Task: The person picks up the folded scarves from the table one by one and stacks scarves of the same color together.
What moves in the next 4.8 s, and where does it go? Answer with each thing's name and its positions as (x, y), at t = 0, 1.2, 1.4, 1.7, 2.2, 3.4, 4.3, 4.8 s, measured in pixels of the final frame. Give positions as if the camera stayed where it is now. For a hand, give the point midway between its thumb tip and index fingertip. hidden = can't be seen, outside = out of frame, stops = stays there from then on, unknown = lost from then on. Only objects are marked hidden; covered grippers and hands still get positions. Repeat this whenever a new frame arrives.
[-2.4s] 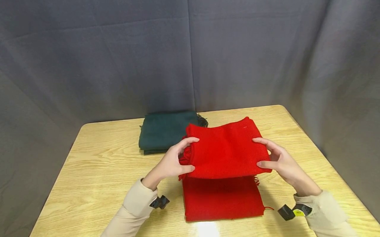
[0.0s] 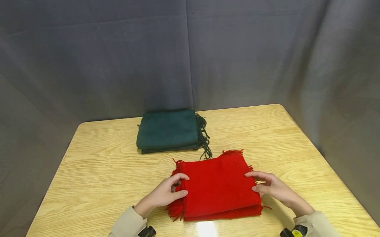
bright red folded scarf: (218, 186) (219, 185) (219, 185) (219, 185) (219, 186) (221, 183) (226, 174) (230, 168)
darker red folded scarf: (223, 214) (223, 214) (223, 214) (223, 214) (223, 215) (224, 213) (229, 204) (233, 197)
left hand: (190, 182) (191, 175) (191, 175) (192, 175) (193, 175) (195, 171) (200, 162) (202, 155)
right hand: (245, 178) (243, 170) (241, 171) (239, 172) (238, 173) (240, 171) (246, 163) (249, 157)

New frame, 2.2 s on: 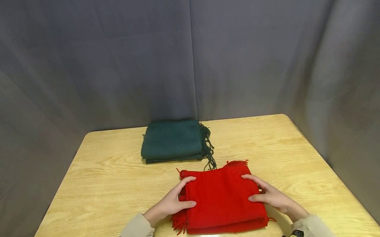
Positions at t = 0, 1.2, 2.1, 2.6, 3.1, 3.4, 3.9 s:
bright red folded scarf: (223, 197) (226, 194) (230, 184) (234, 178) (237, 169) (240, 164) hidden
darker red folded scarf: (228, 227) (229, 226) (234, 217) (237, 209) (240, 198) (243, 193) hidden
left hand: (197, 185) (199, 181) (204, 171) (206, 164) (210, 156) (212, 151) unknown
right hand: (243, 183) (245, 181) (251, 173) (254, 166) (257, 159) (260, 155) unknown

